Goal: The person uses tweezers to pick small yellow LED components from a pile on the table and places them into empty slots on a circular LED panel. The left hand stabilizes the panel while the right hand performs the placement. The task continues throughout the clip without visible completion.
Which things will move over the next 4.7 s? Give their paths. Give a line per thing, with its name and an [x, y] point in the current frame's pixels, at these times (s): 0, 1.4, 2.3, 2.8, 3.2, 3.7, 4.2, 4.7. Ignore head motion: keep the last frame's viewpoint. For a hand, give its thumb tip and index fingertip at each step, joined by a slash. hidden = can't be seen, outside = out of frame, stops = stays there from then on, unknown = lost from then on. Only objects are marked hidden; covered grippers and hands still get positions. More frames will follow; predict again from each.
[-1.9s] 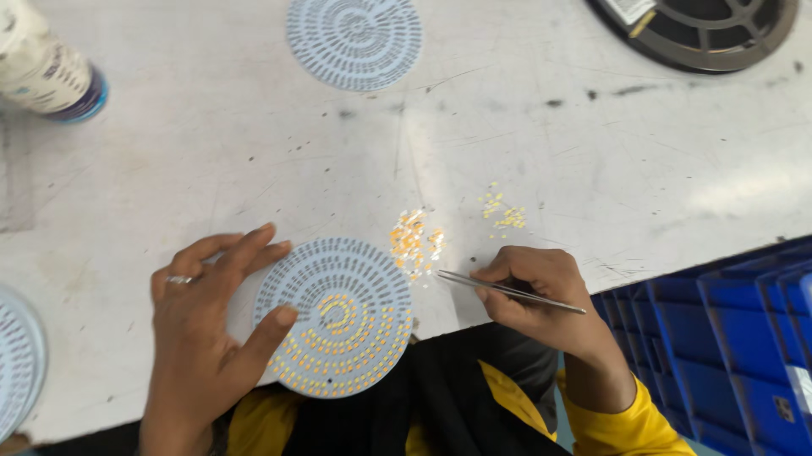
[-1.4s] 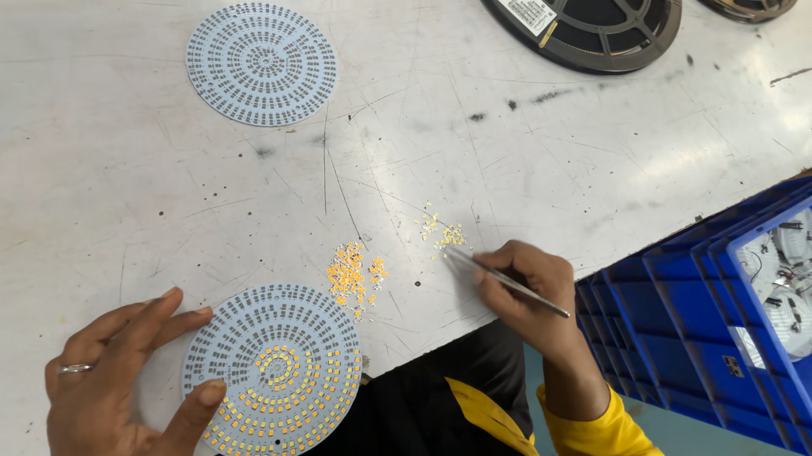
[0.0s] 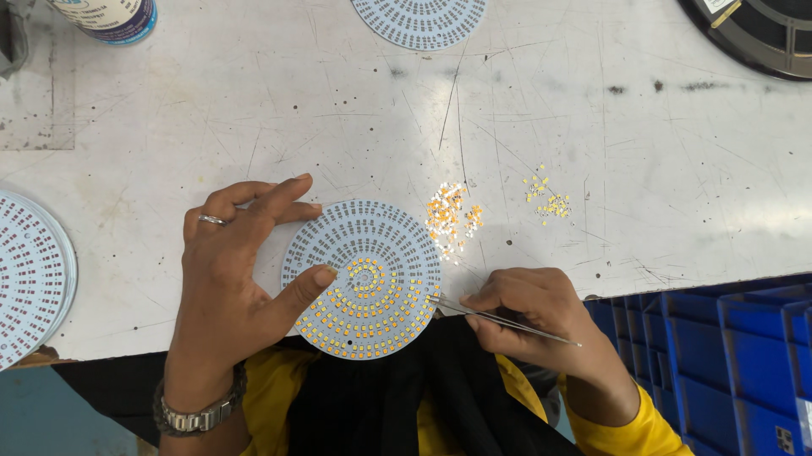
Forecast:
metal tweezers: [505, 322] [598, 278] [597, 276] [599, 286] [598, 285] [512, 319] [523, 323] [508, 345]
round LED panel partly filled with yellow chips: [362, 279] [341, 290] [352, 289] [350, 290] [360, 286] [366, 276] stops
left hand: [342, 271]/[304, 182] [301, 285]/[273, 202] [317, 279]/[283, 191] [317, 280]/[282, 195] [326, 278]/[296, 186] [348, 267]/[314, 179] stops
right hand: [471, 324]/[476, 311] [569, 265]/[570, 255] [569, 262]/[570, 251] [567, 274]/[572, 267] [565, 273]/[565, 263] [476, 318]/[483, 306] [481, 318]/[490, 305] [469, 333]/[480, 321]

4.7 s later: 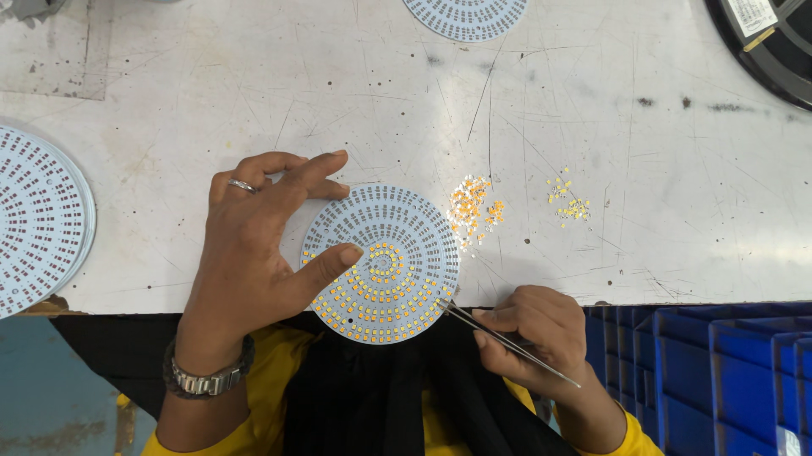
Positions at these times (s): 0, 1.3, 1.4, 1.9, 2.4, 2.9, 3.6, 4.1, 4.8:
metal tweezers: [510, 345] [506, 355] [506, 358] [497, 360] [537, 300] [532, 296] [538, 295] [536, 295] [503, 346]
left hand: [365, 252]/[339, 156] [365, 252]/[339, 156] [365, 254]/[338, 157] [365, 254]/[336, 156] [356, 256]/[330, 160] [352, 262]/[324, 168] [352, 262]/[322, 165] [348, 262]/[321, 170] [362, 254]/[335, 162]
right hand: [473, 330]/[484, 318] [466, 336]/[483, 331] [466, 339]/[483, 334] [459, 338]/[475, 335] [510, 285]/[513, 275] [503, 282]/[508, 268] [508, 279]/[513, 265] [506, 278]/[514, 267] [471, 330]/[481, 321]

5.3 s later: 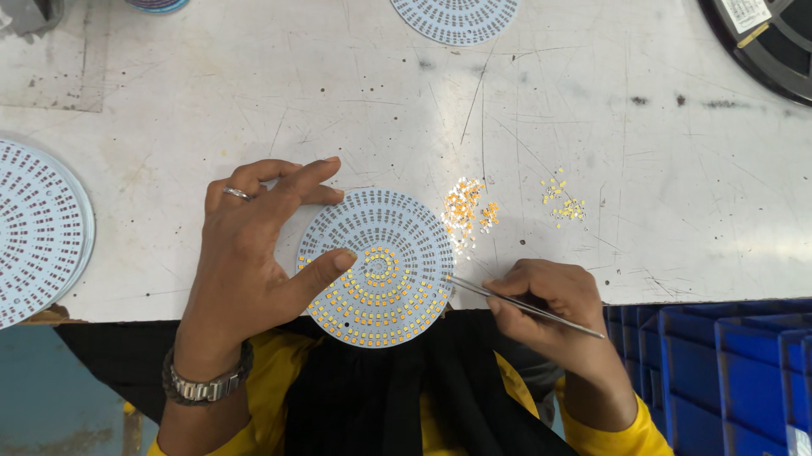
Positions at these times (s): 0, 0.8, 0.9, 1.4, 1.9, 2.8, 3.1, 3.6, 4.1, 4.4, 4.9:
metal tweezers: [525, 307] [493, 305] [491, 307] [526, 302] [589, 310] [521, 301] [527, 298] [516, 351] [513, 355] [511, 353] [529, 293]
left hand: [360, 257]/[330, 166] [363, 257]/[336, 163] [363, 258]/[336, 161] [363, 257]/[335, 162] [351, 254]/[317, 161] [336, 272]/[309, 179] [340, 271]/[315, 174] [352, 264]/[321, 168] [353, 264]/[323, 168] [351, 261]/[321, 165] [344, 269]/[315, 173]
right hand: [489, 303]/[495, 292] [458, 303]/[466, 291] [457, 306]/[463, 293] [484, 298]/[487, 286] [551, 297]/[557, 279] [488, 288]/[502, 277] [493, 289]/[504, 280] [478, 337]/[490, 331] [476, 340]/[490, 334] [477, 337]/[490, 330] [498, 281]/[509, 274]

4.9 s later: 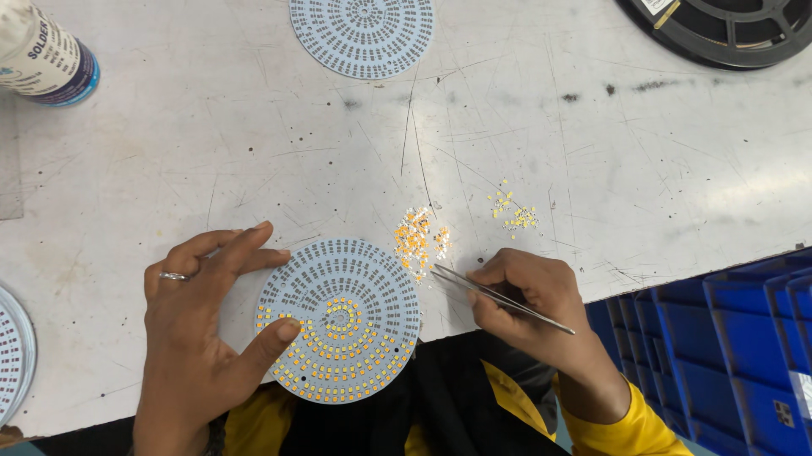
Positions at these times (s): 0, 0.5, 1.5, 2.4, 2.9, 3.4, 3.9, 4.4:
metal tweezers: [504, 300] [504, 297] [499, 314] [524, 302] [517, 305] [495, 345] [501, 301] [501, 307]
right hand: [471, 293]/[481, 284] [471, 294]/[481, 286] [468, 310]/[476, 304] [491, 297]/[498, 284] [486, 296]/[494, 283] [460, 346]/[469, 335] [470, 303]/[478, 296] [470, 306]/[477, 300]

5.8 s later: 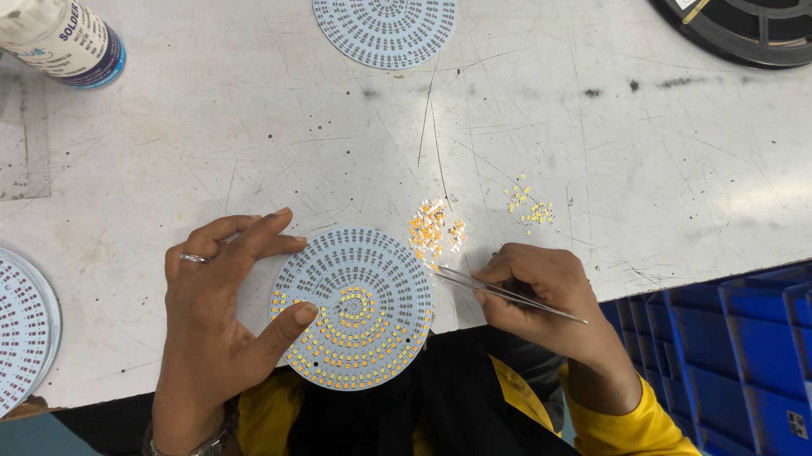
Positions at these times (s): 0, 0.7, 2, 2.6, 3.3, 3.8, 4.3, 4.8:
metal tweezers: [511, 295] [517, 303] [512, 279] [511, 287] [523, 265] [522, 272] [507, 292] [518, 276]
right hand: [480, 293]/[489, 285] [483, 308]/[488, 301] [484, 282]/[488, 274] [484, 300]/[484, 291] [494, 269]/[500, 263] [493, 277]/[497, 269] [481, 301]/[481, 292] [486, 284]/[490, 278]

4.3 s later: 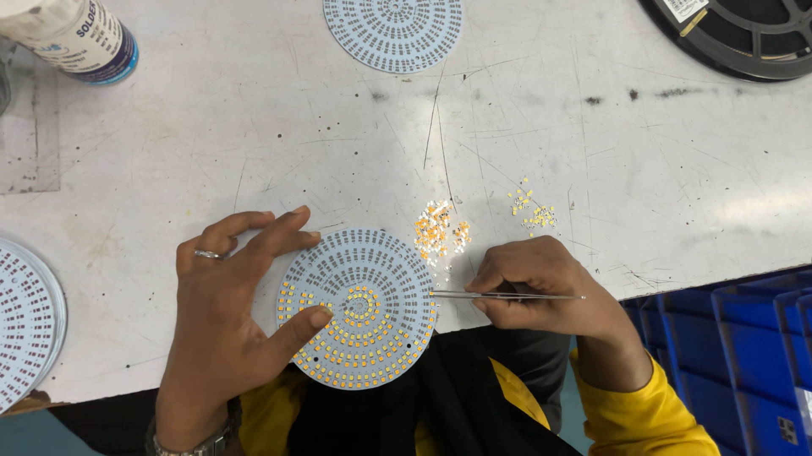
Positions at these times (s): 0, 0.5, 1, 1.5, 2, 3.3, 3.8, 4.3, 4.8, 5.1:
metal tweezers: [507, 295] [518, 279] [517, 270] [509, 271] [515, 277] [520, 256] [513, 258] [507, 323] [503, 362] [496, 356]
left hand: [335, 309]/[300, 213] [338, 305]/[302, 213] [337, 307]/[299, 213] [334, 306]/[298, 214] [340, 303]/[302, 211] [337, 303]/[303, 212] [340, 302]/[303, 211] [345, 299]/[306, 207] stops
right hand: [482, 304]/[482, 295] [486, 287]/[490, 281] [489, 270]/[497, 262] [481, 273]/[490, 267] [494, 290]/[489, 283] [489, 261]/[495, 253] [485, 265]/[491, 257] [478, 329]/[484, 320] [465, 351]/[476, 339] [462, 348]/[470, 335]

